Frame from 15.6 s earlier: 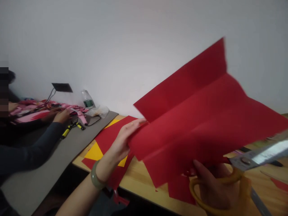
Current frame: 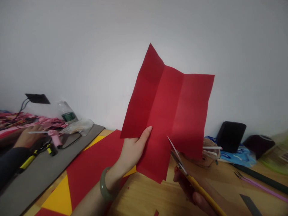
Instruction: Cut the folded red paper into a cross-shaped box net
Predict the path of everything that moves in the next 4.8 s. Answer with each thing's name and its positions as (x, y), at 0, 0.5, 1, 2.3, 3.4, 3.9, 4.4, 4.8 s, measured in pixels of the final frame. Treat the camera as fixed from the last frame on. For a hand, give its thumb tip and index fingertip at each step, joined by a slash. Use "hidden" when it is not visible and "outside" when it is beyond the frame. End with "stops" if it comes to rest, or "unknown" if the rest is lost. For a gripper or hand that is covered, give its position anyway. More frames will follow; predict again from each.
folded red paper: (166, 111) (156, 103) (165, 111) (193, 131) (164, 111) (168, 112) (168, 114) (168, 112)
scissors with yellow and red handles: hidden (201, 166) (209, 164) (253, 172) hidden hidden hidden (188, 174)
left hand: (150, 126)/(147, 123) (132, 117)/(145, 127) (129, 118)/(146, 122) (167, 147)/(169, 151) (152, 127)/(155, 125) (156, 130)/(161, 128) stops

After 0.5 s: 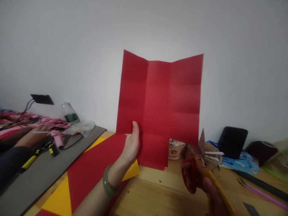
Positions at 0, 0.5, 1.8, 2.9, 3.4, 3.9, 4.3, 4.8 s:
folded red paper: (158, 107) (166, 115) (195, 136) (166, 115) (169, 116) (169, 118) (169, 116) (169, 114)
scissors with yellow and red handles: (202, 171) (210, 169) (254, 178) hidden hidden hidden (189, 179) (191, 179)
left hand: (134, 120)/(147, 130) (132, 121)/(147, 125) (169, 151)/(170, 154) (154, 130)/(156, 128) (158, 133)/(163, 132) stops
right hand: (202, 174)/(189, 167) (210, 168)/(192, 170) (212, 161)/(222, 169) unknown

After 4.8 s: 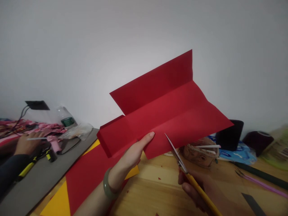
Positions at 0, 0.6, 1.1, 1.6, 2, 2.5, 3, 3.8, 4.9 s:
folded red paper: (162, 110) (162, 108) (172, 118) (171, 116) (170, 116) (172, 117) (168, 120) (186, 127) (183, 127)
scissors with yellow and red handles: (187, 174) (187, 172) (188, 172) (188, 172) (187, 171) hidden hidden (191, 173) (193, 173)
left hand: (152, 131)/(156, 127) (151, 131)/(156, 127) (158, 138)/(166, 138) (157, 138)/(164, 136) (157, 138)/(165, 136) (158, 139)/(164, 137) (153, 143)/(154, 134) (165, 147)/(173, 147) (167, 147)/(173, 147)
right hand: (175, 182)/(183, 189) (177, 181)/(190, 191) (181, 178)/(179, 182) (177, 180)/(185, 187) (177, 180)/(186, 188) unknown

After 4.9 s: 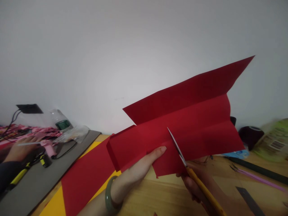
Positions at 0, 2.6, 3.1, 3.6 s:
folded red paper: (178, 125) (167, 118) stops
scissors with yellow and red handles: (188, 170) (224, 210) (198, 210) (173, 210)
left hand: (162, 146)/(169, 145) (155, 140)/(152, 132) (136, 131)/(141, 132) (132, 132)/(137, 132)
right hand: (177, 172)/(181, 183) (193, 202)/(195, 199) unknown

